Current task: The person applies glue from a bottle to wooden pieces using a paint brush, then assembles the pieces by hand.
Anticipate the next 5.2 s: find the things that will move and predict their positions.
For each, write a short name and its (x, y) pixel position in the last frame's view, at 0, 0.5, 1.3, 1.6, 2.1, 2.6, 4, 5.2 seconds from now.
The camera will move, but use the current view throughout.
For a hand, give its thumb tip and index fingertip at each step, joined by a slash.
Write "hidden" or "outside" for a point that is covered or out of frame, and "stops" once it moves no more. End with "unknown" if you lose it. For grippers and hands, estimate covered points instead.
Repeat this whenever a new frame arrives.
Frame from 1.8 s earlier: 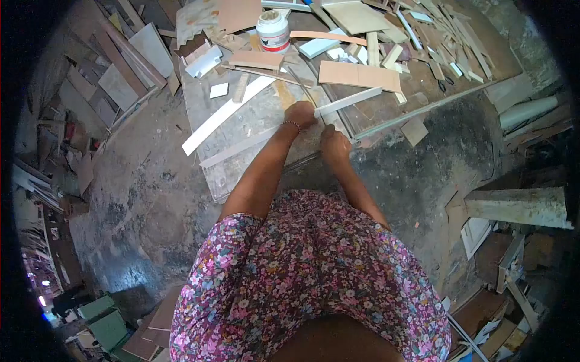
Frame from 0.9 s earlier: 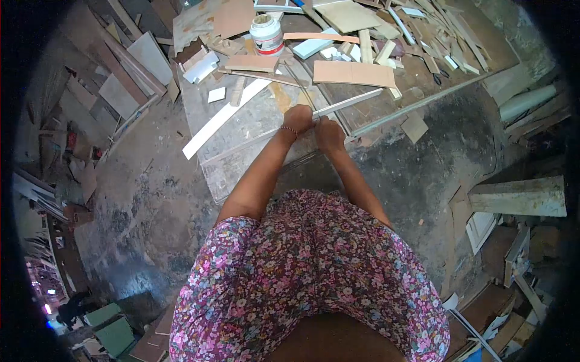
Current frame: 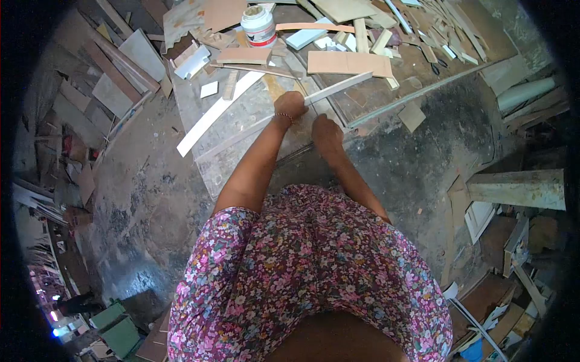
hacksaw blade: (301, 88) (302, 88) (302, 88) (301, 87) (302, 92) (301, 88) (303, 88) (310, 97)

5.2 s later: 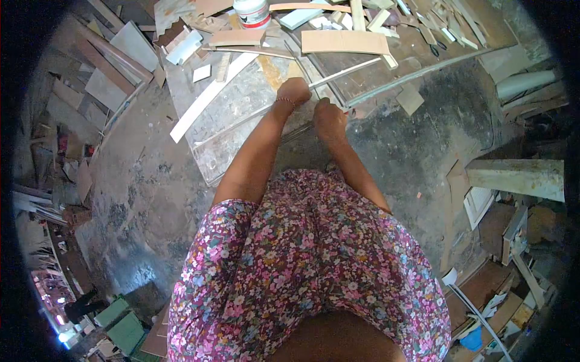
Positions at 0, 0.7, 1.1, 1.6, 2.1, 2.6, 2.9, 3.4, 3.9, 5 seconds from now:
hacksaw blade: (305, 75) (298, 68) (295, 64) (292, 63) (301, 73) (303, 70) (295, 76) (298, 70) (294, 77) (297, 76)
long white wooden strip: (283, 100) (280, 96) (279, 94) (279, 96) (280, 100) (285, 102) (273, 94) (278, 97) (271, 92) (277, 95)
left hand: (304, 92)/(300, 93) (305, 93)/(297, 89) (305, 91)/(296, 89) (305, 92)/(297, 90) (305, 97)/(298, 94) (307, 96)/(301, 93) (298, 94)/(289, 90) (303, 95)/(295, 90) (296, 91)/(287, 88) (302, 92)/(294, 88)
right hand: (322, 110)/(326, 110) (317, 99)/(319, 102) (316, 98)/(319, 99) (313, 91)/(316, 94) (317, 104)/(322, 105) (320, 101)/(322, 100) (321, 109)/(323, 109) (317, 105)/(320, 106) (314, 108)/(317, 108) (319, 108)/(321, 109)

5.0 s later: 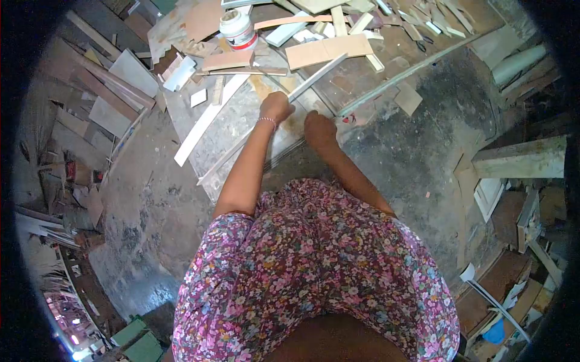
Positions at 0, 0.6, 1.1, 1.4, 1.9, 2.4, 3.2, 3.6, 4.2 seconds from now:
right hand: (311, 121)/(313, 121) (309, 115)/(312, 114) (313, 120)/(316, 120) (312, 120)/(315, 120) (312, 115)/(314, 117) (310, 120)/(316, 119) (304, 113)/(307, 111) stops

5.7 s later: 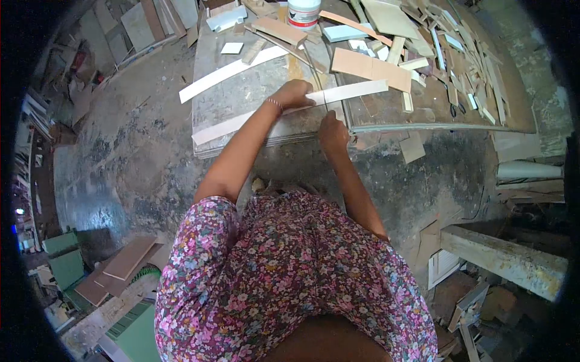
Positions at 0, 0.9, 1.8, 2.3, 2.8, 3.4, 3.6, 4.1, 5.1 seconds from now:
hacksaw blade: (320, 86) (327, 95) (322, 83) (326, 91) (327, 97) (328, 96) (328, 97) (330, 115) (335, 112)
left hand: (313, 102)/(306, 96) (319, 109)/(315, 109) (317, 101)/(312, 100) (319, 103)/(310, 104) (321, 105)/(309, 108) (323, 105)/(309, 108) (324, 108)/(311, 111) (321, 109)/(312, 111) (322, 106)/(313, 101)
right hand: (325, 119)/(329, 121) (331, 125)/(335, 125) (328, 114)/(332, 115) (331, 122)/(336, 122) (326, 133)/(339, 117) (333, 135)/(341, 112) (335, 140)/(340, 114) (331, 144)/(339, 134) (339, 159)/(348, 130)

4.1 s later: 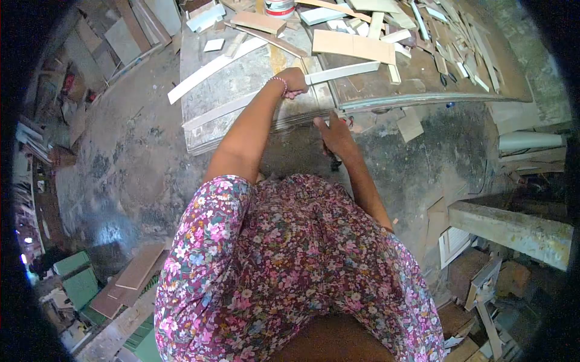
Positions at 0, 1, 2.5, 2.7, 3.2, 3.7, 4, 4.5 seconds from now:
hacksaw blade: (314, 93) (318, 88) (317, 83) (315, 82) (316, 84) (315, 87) (311, 78) (312, 75)
long white wooden strip: (279, 88) (281, 85) (279, 83) (279, 83) (281, 84) (243, 112) (236, 103) (244, 102)
short white wooden strip: hidden hidden hidden hidden hidden (348, 76) (343, 61) (343, 61)
left hand: (305, 90)/(297, 92) (307, 87)/(297, 83) (307, 81)/(299, 80) (308, 78)/(300, 79) (308, 76)/(302, 81) (307, 77)/(296, 80) (304, 71)/(294, 75) (307, 72)/(299, 76)
right hand: (319, 122)/(327, 112) (328, 134)/(334, 105) (327, 114)/(330, 95) (327, 113)/(327, 93) (324, 103)/(327, 93) (322, 107)/(323, 94) (321, 102)/(321, 90) (319, 94)/(321, 84)

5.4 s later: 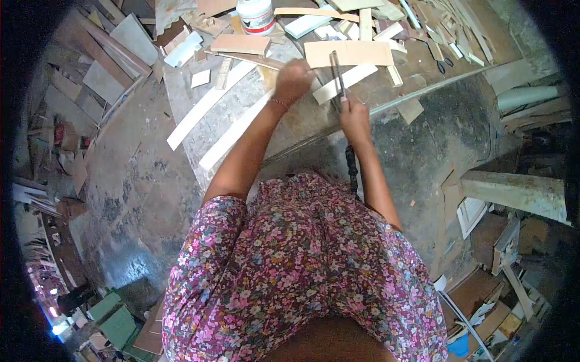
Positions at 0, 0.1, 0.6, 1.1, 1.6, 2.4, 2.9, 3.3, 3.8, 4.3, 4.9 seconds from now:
hacksaw blade: (340, 81) (347, 79) (336, 48) (343, 17) (293, 60) (226, 39) (196, 66) (209, 68) (213, 72) (211, 69) (210, 32)
short white wooden strip: (345, 81) (347, 81) (297, 57) (261, 49) (223, 69) (242, 65) (217, 71) (244, 69) (244, 72) (247, 68) (212, 44)
left hand: (323, 77)/(308, 74) (328, 87)/(315, 82) (317, 52)/(320, 59) (299, 75)/(296, 76) (255, 70)/(241, 49) (265, 61)/(256, 58) (263, 61)/(252, 58) (265, 67)/(254, 67) (265, 67)/(257, 65) (264, 67)/(260, 61) (232, 44)/(228, 48)
right hand: (344, 97)/(342, 95) (349, 95)/(349, 95) (353, 72)/(348, 73) (310, 44)/(314, 56) (283, 69)/(265, 86) (272, 55)/(287, 68) (249, 54)/(271, 57) (256, 59)/(274, 62) (259, 62)/(277, 66) (258, 58)/(277, 58) (261, 32)/(275, 40)

